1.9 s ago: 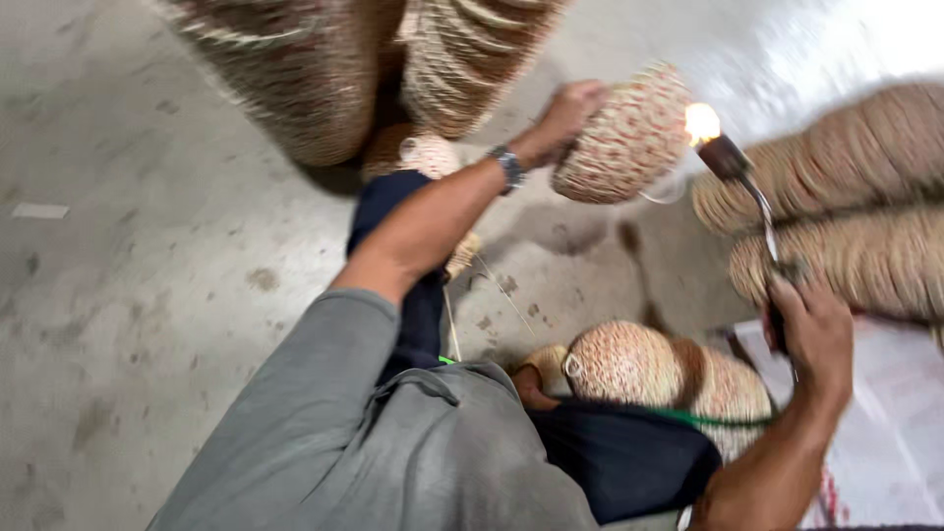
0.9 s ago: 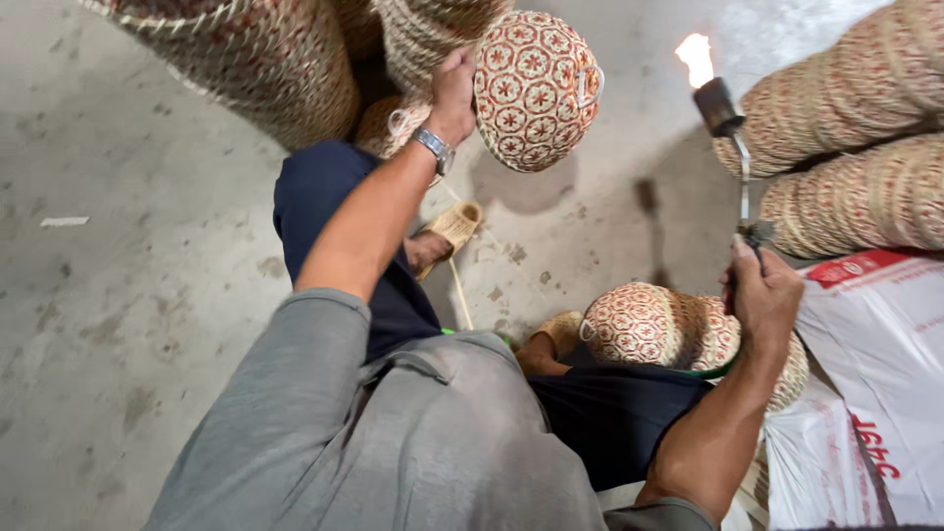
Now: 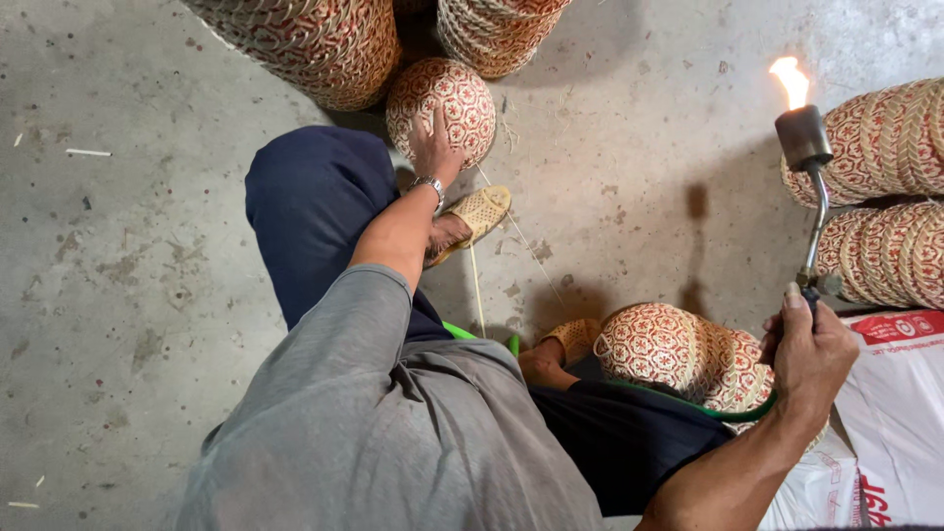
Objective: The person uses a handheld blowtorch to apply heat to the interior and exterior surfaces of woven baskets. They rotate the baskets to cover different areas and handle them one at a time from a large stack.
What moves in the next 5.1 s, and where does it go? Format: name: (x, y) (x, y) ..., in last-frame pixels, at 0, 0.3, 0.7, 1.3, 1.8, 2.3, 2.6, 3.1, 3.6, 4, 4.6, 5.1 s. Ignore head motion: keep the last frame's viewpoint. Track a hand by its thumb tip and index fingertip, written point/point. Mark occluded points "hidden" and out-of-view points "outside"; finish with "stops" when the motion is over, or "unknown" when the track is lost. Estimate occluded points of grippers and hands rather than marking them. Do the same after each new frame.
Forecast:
gas blowtorch: (817, 229) (823, 227) (827, 224) (874, 288) (923, 383) (895, 367) (903, 348) (849, 272) (871, 266) (818, 250) (802, 265) (820, 254)
red-patterned woven basket: (441, 112) (446, 105) (457, 107) (535, 150) stops
red-patterned woven basket: (647, 350) (647, 350) (647, 350) (647, 350) (655, 341) (635, 311) (606, 237) (640, 196) (632, 173) (638, 122) (657, 91) (643, 84)
red-patterned woven basket: hidden hidden hidden hidden hidden hidden (663, 286) (712, 247) (850, 327) (804, 354) (839, 375) (839, 375)
red-patterned woven basket: hidden hidden hidden hidden hidden hidden (676, 298) (735, 265) (910, 368) (849, 384) (878, 464) (878, 464)
short stack of woven baskets: (727, 369) (727, 369) (727, 369) (727, 369) (727, 369) (804, 384) outside stops
left hand: (465, 151)/(435, 102) (453, 134)/(440, 98) (456, 112)/(447, 105) (564, 236)/(574, 214) (646, 351)/(640, 302) (595, 287)/(591, 293) (582, 189)/(584, 197) (587, 158)/(592, 163) (579, 144)/(585, 148) (571, 113)/(585, 106) (614, 43)/(621, 55) (622, 19)/(624, 26)
right hand: (794, 289)/(774, 324) (797, 287)/(775, 319) (800, 285)/(781, 316) (839, 312)/(824, 339) (878, 380)/(863, 400) (854, 377)/(845, 398) (847, 369)/(841, 388) (785, 294)/(785, 304) (777, 282)/(789, 291) (744, 299)/(755, 303) (775, 338)/(759, 355) (820, 342)/(810, 348)

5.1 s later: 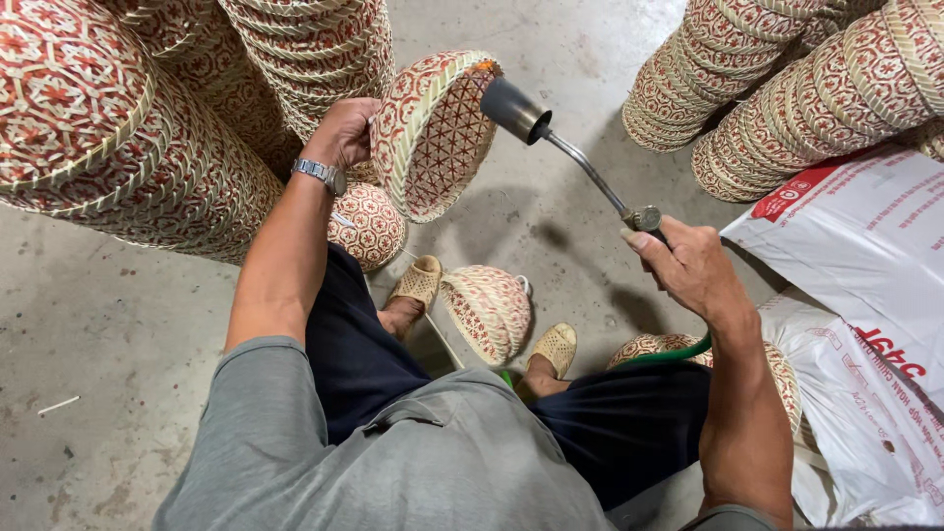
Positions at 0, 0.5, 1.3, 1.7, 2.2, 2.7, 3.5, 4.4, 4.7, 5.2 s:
gas blowtorch: (593, 173) (613, 163) (592, 203) (596, 182) (586, 186) (568, 152) (575, 191) (584, 168) (561, 171) (544, 180)
red-patterned woven basket: (435, 133) (443, 122) (442, 113) (430, 116) (435, 110) (460, 106) (419, 85) (445, 119) (461, 139) (463, 132)
left hand: (388, 102)/(393, 105) (390, 96)/(402, 102) (386, 71)/(411, 70) (372, 62)/(390, 51) (373, 61)/(384, 41) (404, 85)/(421, 72) (359, 77)/(369, 67) (394, 103)/(394, 116) (414, 133)/(422, 133) (415, 130)/(423, 129)
right hand: (635, 232)/(643, 240) (648, 223)/(660, 244) (632, 247)/(650, 267) (632, 244)/(643, 255) (621, 235)/(641, 257) (599, 208)/(594, 204) (617, 243)/(638, 266) (621, 220)/(631, 247) (597, 220)/(607, 243) (566, 227)/(569, 229)

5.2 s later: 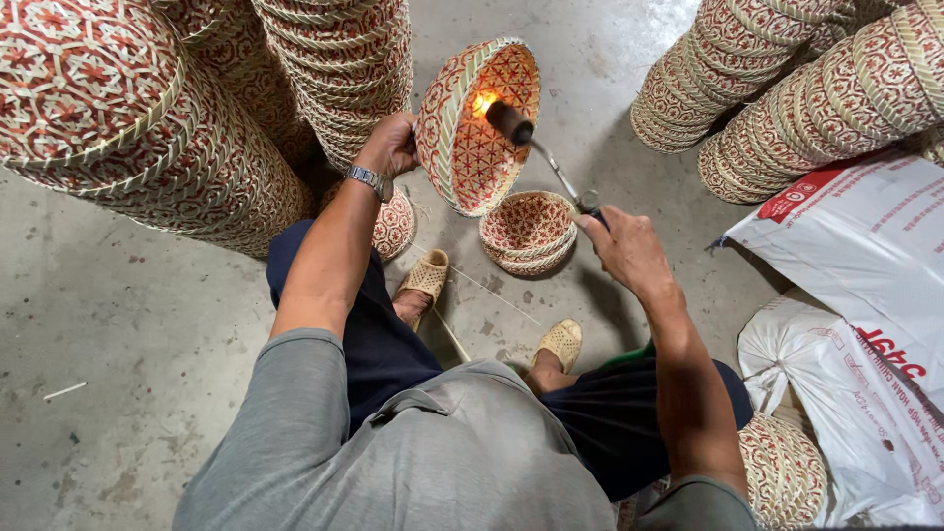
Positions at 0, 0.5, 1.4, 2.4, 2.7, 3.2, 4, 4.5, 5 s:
gas blowtorch: (559, 174) (560, 157) (563, 191) (595, 185) (589, 185) (592, 195) (583, 204) (576, 200) (592, 195)
red-patterned woven basket: (478, 125) (474, 116) (475, 123) (447, 111) (452, 148) (433, 158) (456, 190) (433, 131) (446, 188)
left hand: (428, 123)/(436, 122) (429, 119)/(444, 115) (416, 111)/(419, 116) (435, 90)/(434, 91) (451, 113)/(454, 106) (453, 130)/(458, 134) (436, 134)/(437, 138) (428, 141)/(442, 100) (423, 127)/(441, 118)
right hand: (580, 222)/(582, 224) (592, 214)/(590, 210) (589, 231)/(611, 246) (613, 230)/(629, 257) (607, 226)/(626, 254) (613, 234)/(632, 261) (606, 240)/(619, 261) (598, 234)/(615, 257) (625, 224)/(644, 242)

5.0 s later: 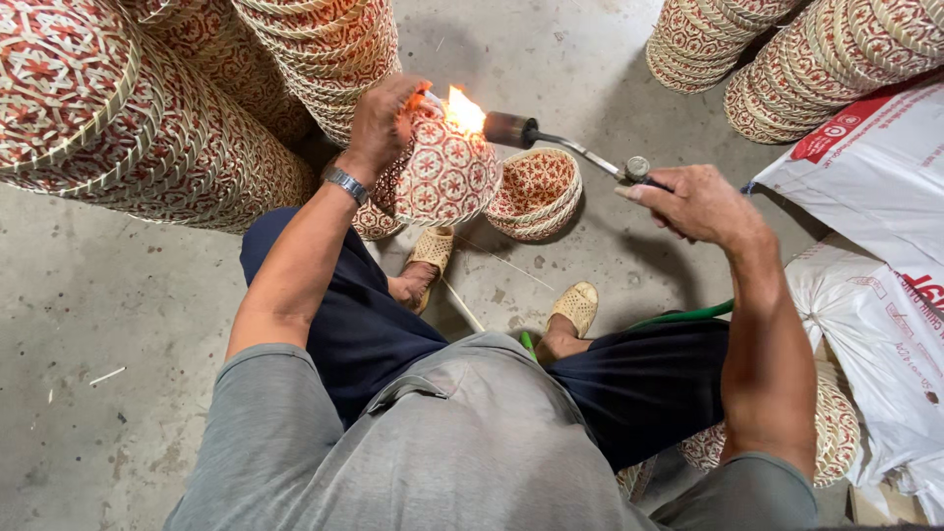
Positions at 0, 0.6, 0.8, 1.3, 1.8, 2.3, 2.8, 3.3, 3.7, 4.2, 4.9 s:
gas blowtorch: (594, 159) (651, 144) (643, 149) (641, 132) (657, 138) (635, 150) (597, 151) (615, 134) (618, 120) (621, 111) (630, 114)
red-patterned woven basket: (441, 162) (451, 134) (456, 137) (458, 160) (434, 78) (458, 63) (462, 97) (374, 177) (319, 191) (306, 188) (317, 188)
left hand: (412, 98)/(429, 86) (403, 85)/(405, 81) (405, 88)/(406, 84) (413, 90)/(418, 80) (391, 95)/(414, 90) (436, 102)/(432, 105) (442, 118)/(432, 121) (388, 144)/(383, 141) (343, 168)/(333, 168) (328, 179)/(323, 180) (351, 208)/(329, 178)
right hand: (632, 189)/(653, 208) (695, 188)/(719, 221) (686, 193)/(713, 223) (683, 171)/(711, 205) (701, 184)/(711, 213) (667, 197)/(689, 227) (629, 192)/(652, 214) (633, 174)/(647, 199) (635, 167)/(651, 198) (637, 161)/(651, 192) (643, 160)/(657, 188)

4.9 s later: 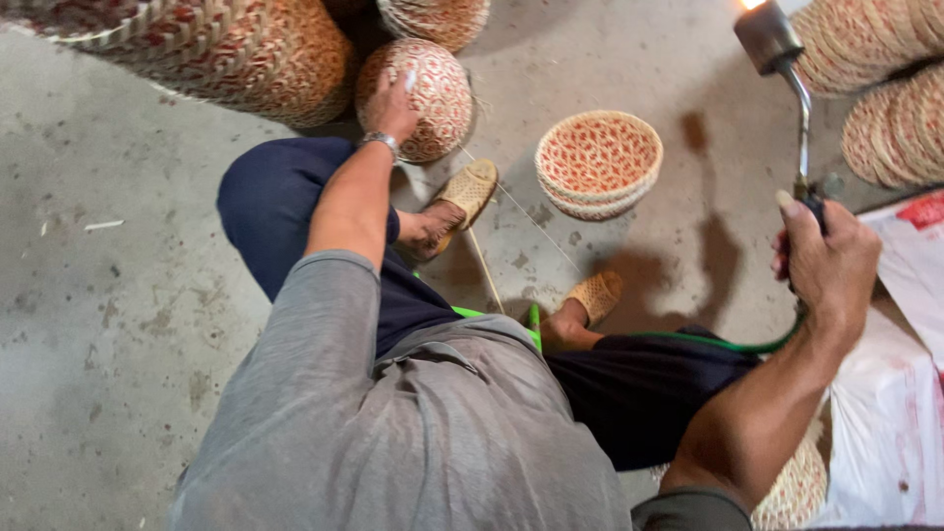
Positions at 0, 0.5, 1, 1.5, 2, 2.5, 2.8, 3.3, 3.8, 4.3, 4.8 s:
gas blowtorch: (804, 140) (824, 156) (732, 143) (672, 148) (808, 132) (831, 177) (823, 189) (773, 195) (798, 206) (840, 188) (824, 178)
red-patterned woven basket: (415, 100) (498, 128) stops
red-patterned woven basket: (599, 168) (589, 160) (615, 206) (583, 203) (608, 34) outside outside outside outside outside outside
red-patterned woven basket: (599, 156) (594, 150) (611, 202) (595, 201) (702, 324) stops
left hand: (418, 111)/(405, 66) (578, 213)/(585, 182) (638, 192)/(623, 203) (622, 181)/(601, 193) (604, 27)/(618, 16) outside outside outside outside outside outside
right hand: (789, 199)/(787, 236) (800, 206)/(795, 238) (688, 204)/(702, 216) (653, 201)/(676, 212) (754, 214)/(758, 223) (812, 259)/(806, 275) (810, 268)/(803, 295) (770, 275)/(765, 295) (793, 275)/(773, 303) (835, 268)/(817, 302) (827, 256)/(813, 291)

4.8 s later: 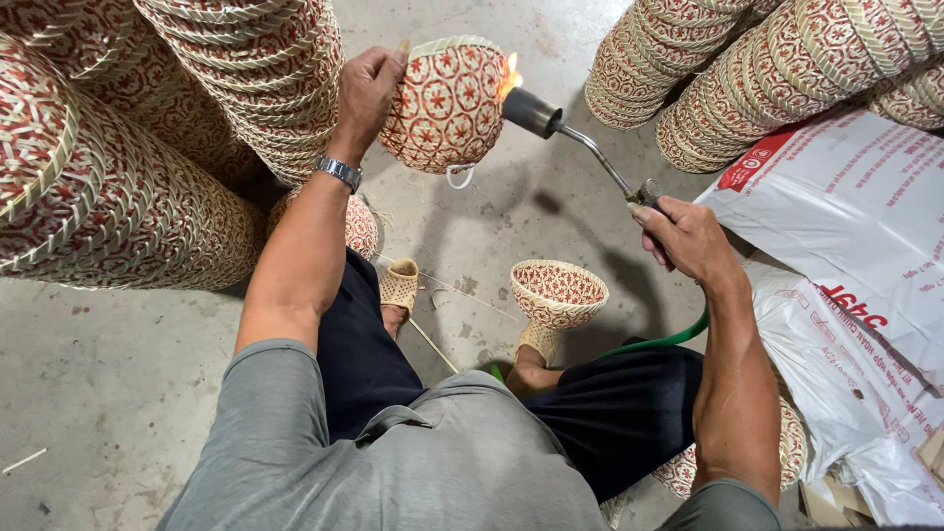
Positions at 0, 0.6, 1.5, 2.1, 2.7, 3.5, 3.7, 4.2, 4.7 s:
gas blowtorch: (603, 161) (596, 175) (567, 166) (579, 153) (601, 158) (608, 182) (628, 167) (568, 169) (595, 159)
red-patterned woven basket: (443, 105) (447, 90) (459, 89) (438, 72) (443, 78) (450, 65) (458, 83) (473, 94) (431, 77)
left hand: (399, 54)/(396, 86) (407, 58)/(419, 81) (420, 81)/(432, 75) (373, 63)/(390, 54) (369, 41)/(387, 41) (361, 51)/(370, 36) (380, 45)/(396, 54) (425, 65)/(435, 62) (456, 117)/(451, 118)
right hand: (637, 208)/(648, 236) (619, 209)/(634, 240) (591, 209)/(604, 231) (599, 206)/(610, 234) (634, 209)/(639, 238) (632, 226)/(628, 244) (652, 212)/(650, 232) (609, 208)/(614, 223) (620, 208)/(636, 231)

